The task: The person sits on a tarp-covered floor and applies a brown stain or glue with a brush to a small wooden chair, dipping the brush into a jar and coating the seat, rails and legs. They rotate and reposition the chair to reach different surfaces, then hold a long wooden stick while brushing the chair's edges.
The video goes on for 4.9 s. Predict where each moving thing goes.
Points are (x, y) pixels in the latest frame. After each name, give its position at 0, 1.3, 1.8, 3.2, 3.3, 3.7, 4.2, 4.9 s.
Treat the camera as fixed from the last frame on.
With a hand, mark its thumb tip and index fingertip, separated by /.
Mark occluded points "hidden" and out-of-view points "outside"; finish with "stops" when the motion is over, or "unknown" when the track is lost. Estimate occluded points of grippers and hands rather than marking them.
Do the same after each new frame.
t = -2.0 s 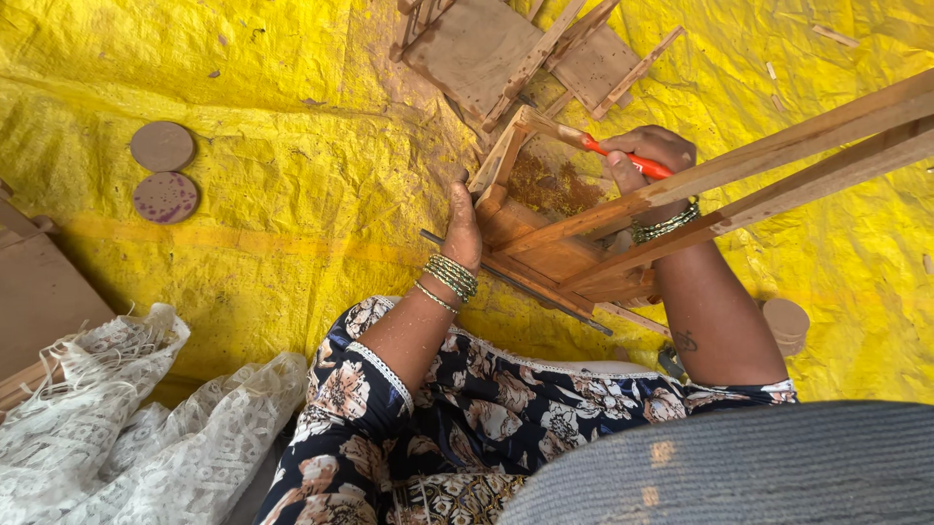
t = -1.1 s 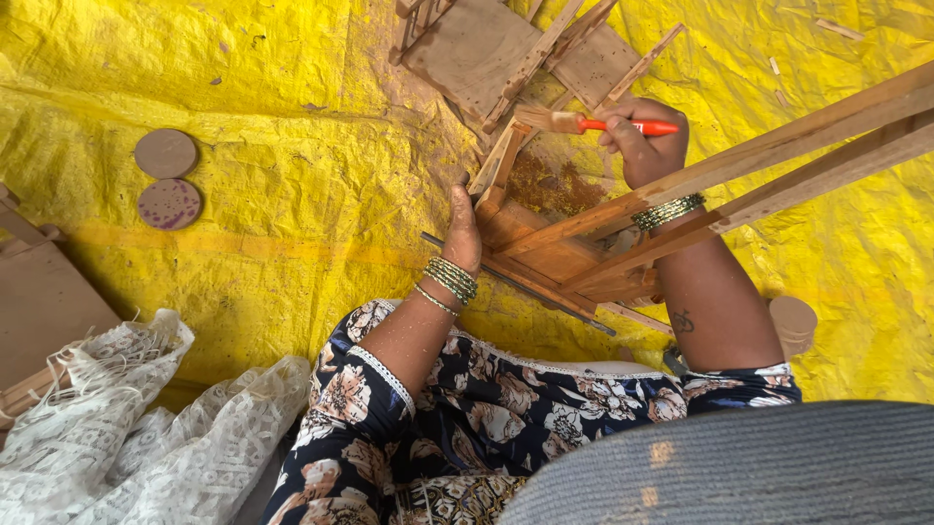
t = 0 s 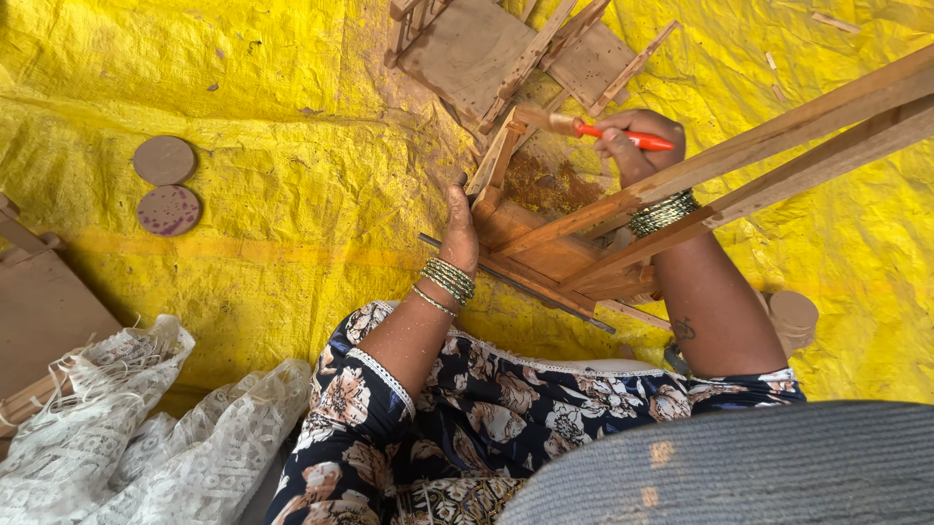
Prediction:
paintbrush with orange handle: (590, 130) (606, 84) (591, 141) (580, 167) (572, 166) (561, 192) (571, 157) (564, 181)
right hand: (610, 126)/(603, 126) (632, 66)/(621, 78) (599, 151)/(593, 143) (586, 170)/(586, 164) (578, 171)/(577, 163) (573, 197)/(566, 190) (575, 166)/(574, 159) (575, 188)/(566, 180)

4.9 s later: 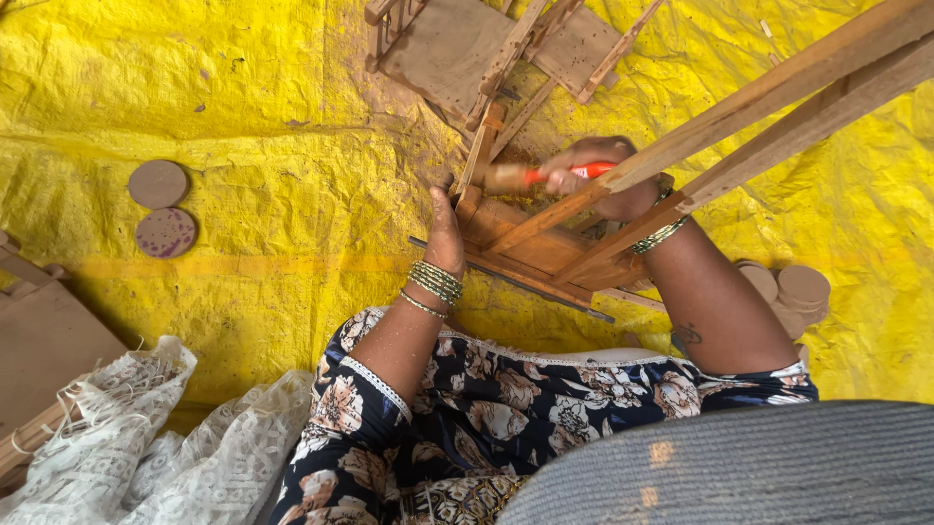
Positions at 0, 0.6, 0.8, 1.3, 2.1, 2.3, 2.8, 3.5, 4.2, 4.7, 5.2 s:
small wooden chair frame with slatted sides and two long poles: (537, 245) (540, 246) (530, 244) (493, 243) (510, 244) (512, 247) (514, 248) (518, 248) (519, 246) (522, 244) (518, 237)
paintbrush with orange handle: (546, 175) (702, 154) (751, 256) (724, 245) (590, 186) (524, 179) (512, 172) (519, 184) (534, 131) (629, 160) (735, 286)
left hand: (434, 191)/(451, 175) (427, 192)/(445, 177) (421, 191)/(436, 171) (389, 193)/(417, 177) (397, 187)/(422, 176) (394, 189)/(422, 178) (398, 188)/(422, 179) (403, 188)/(425, 179) (407, 188)/(433, 178) (416, 182)/(440, 174) (403, 180)/(429, 168)
right hand: (557, 181)/(548, 173) (706, 169)/(705, 160) (788, 272)/(779, 265) (769, 282)/(742, 256) (617, 189)/(608, 186) (537, 175)/(530, 174) (546, 161)/(537, 163) (563, 163)/(554, 163) (556, 146)/(549, 133) (637, 174)/(634, 159) (762, 304)/(749, 294)

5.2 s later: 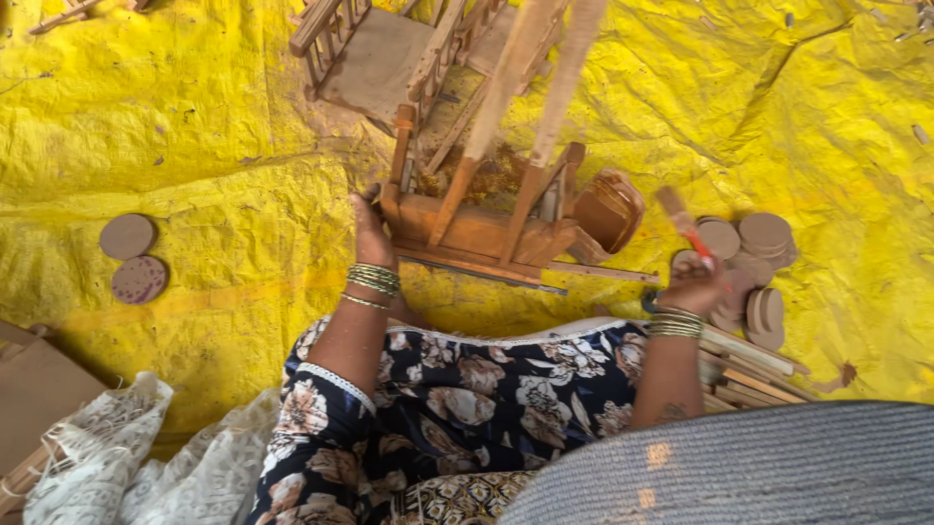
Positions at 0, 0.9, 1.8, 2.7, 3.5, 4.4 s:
small wooden chair frame with slatted sides and two long poles: (476, 230) (456, 231) (488, 223) (477, 212) (474, 216) (472, 218)
paintbrush with orange handle: (696, 242) (647, 235) (644, 234) (511, 270) (509, 284) (514, 286)
left hand: (352, 194)/(380, 179) (408, 234)/(349, 201) (484, 194)/(392, 164) (496, 148)/(398, 93) (495, 155)/(396, 99) (492, 156)/(399, 104)
right hand: (725, 255)/(711, 248) (686, 247)/(670, 239) (681, 250)/(666, 243) (517, 304)/(515, 285) (517, 308)/(513, 294) (525, 309)/(520, 297)

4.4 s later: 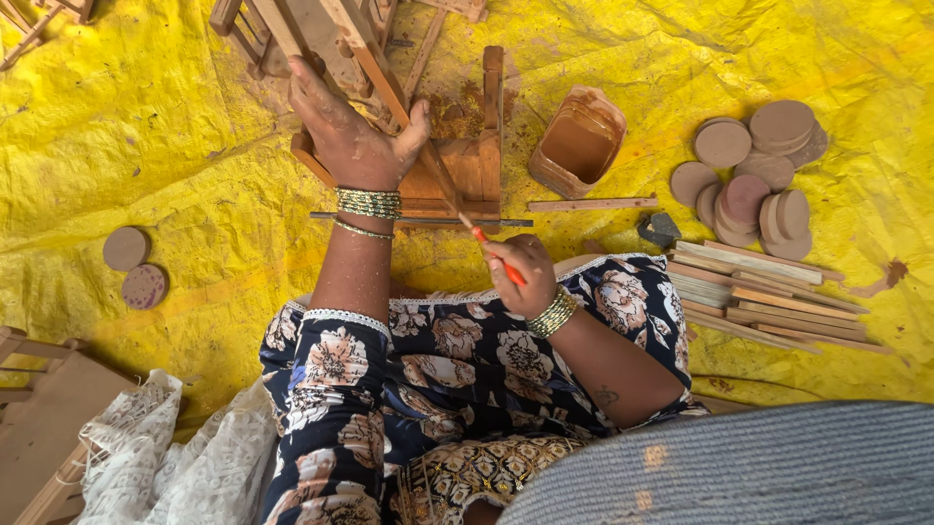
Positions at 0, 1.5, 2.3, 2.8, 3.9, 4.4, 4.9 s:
small wooden chair frame with slatted sides and two long poles: (412, 172) (413, 168) (416, 165) (387, 155) (328, 202) (326, 223) (338, 217)
paintbrush with orange handle: (480, 235) (475, 219) (487, 226) (495, 232) (546, 188) (550, 185) (542, 177)
left hand: (424, 100)/(293, 65) (430, 102)/(291, 61) (419, 94)/(289, 47) (322, 80)/(182, 52) (185, 199)/(121, 208) (217, 204)/(151, 180) (233, 191)/(174, 179)
right hand: (494, 257)/(489, 245) (490, 256)/(485, 232) (501, 253)/(492, 237) (521, 249)/(509, 241) (581, 203)/(567, 188) (582, 195)/(568, 184) (578, 187)/(561, 177)

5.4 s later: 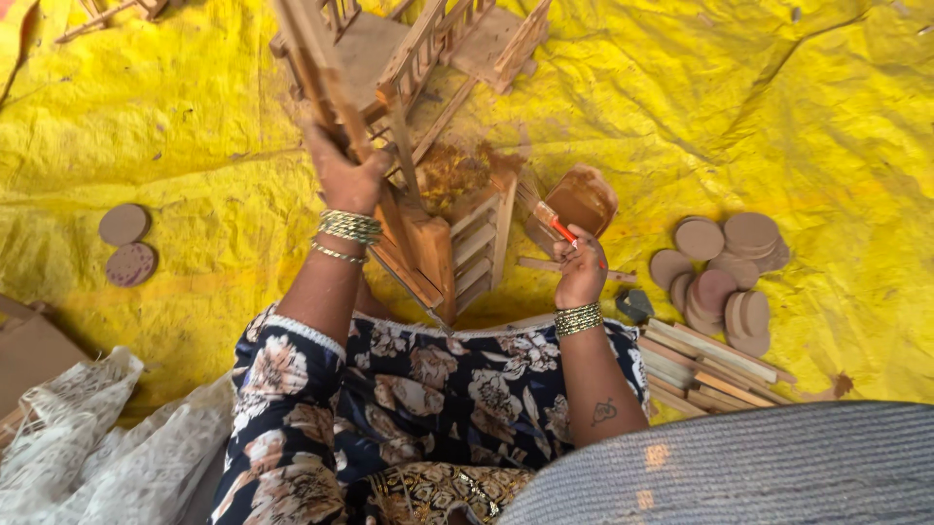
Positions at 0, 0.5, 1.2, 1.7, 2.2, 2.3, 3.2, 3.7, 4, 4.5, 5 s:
small wooden chair frame with slatted sides and two long poles: (413, 226) (464, 182) (391, 196) (371, 208) (374, 210) (375, 209) (386, 208) stops
paintbrush with orange handle: (556, 225) (600, 224) (596, 226) (601, 226) (599, 230) (616, 229) (635, 222) (605, 231) stops
left hand: (384, 152)/(309, 112) (444, 126)/(395, 69) (352, 194)/(294, 148) (303, 217)/(261, 179) (306, 222)/(266, 185) (308, 221)/(267, 182) (297, 207)/(277, 167) (290, 208)/(265, 177) stops
right hand: (585, 238)/(574, 226) (627, 240)/(616, 225) (625, 241)/(611, 228) (614, 218)/(614, 216) (598, 222)/(600, 223) (609, 214)/(613, 213) (653, 210)/(652, 212) (621, 210)/(616, 218) (620, 213)/(616, 218) (622, 215)/(619, 219) (626, 206)/(622, 216)

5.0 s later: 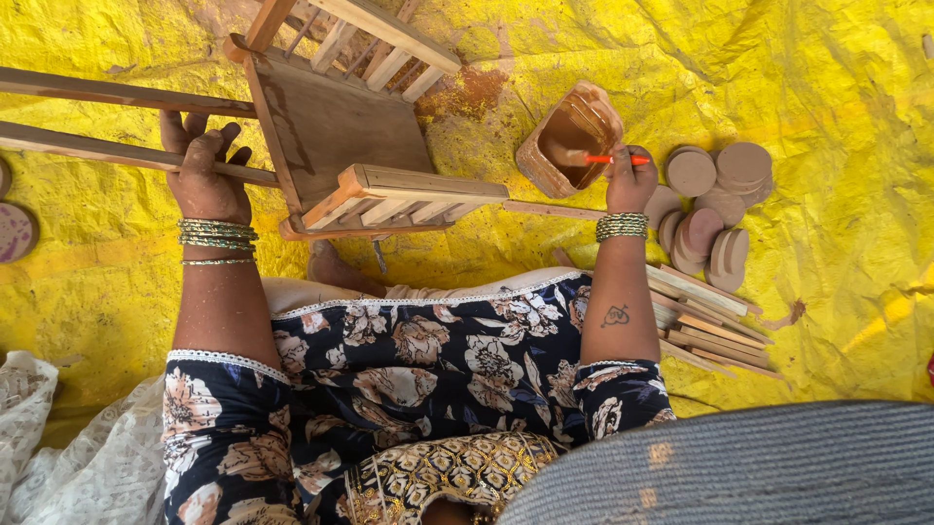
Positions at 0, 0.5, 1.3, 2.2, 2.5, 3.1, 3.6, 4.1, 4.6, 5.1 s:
small wooden chair frame with slatted sides and two long poles: (340, 137) (344, 134) (336, 124) (331, 121) (329, 118) (330, 116) (330, 116) (330, 115) (328, 120) (325, 123)
paintbrush with orange handle: (601, 160) (603, 150) (494, 159) (467, 166) (510, 163) (529, 171) (484, 167) (501, 177) (515, 184) (534, 182)
left hand: (209, 141)/(167, 99) (215, 136)/(168, 99) (221, 120)/(182, 81) (206, 125)/(177, 87) (211, 119)/(178, 79) (211, 119)/(181, 81) (214, 119)/(183, 84) (211, 119)/(182, 84) (200, 123)/(171, 86) (189, 128)/(161, 88)
right hand: (621, 135)/(615, 145) (638, 132)/(629, 142) (561, 132)/(538, 155) (515, 129)/(505, 147) (572, 137)/(555, 157) (584, 155)/(564, 168) (542, 151)/(522, 161) (548, 160)/(532, 166) (560, 162)/(545, 176) (569, 160)/(552, 175)

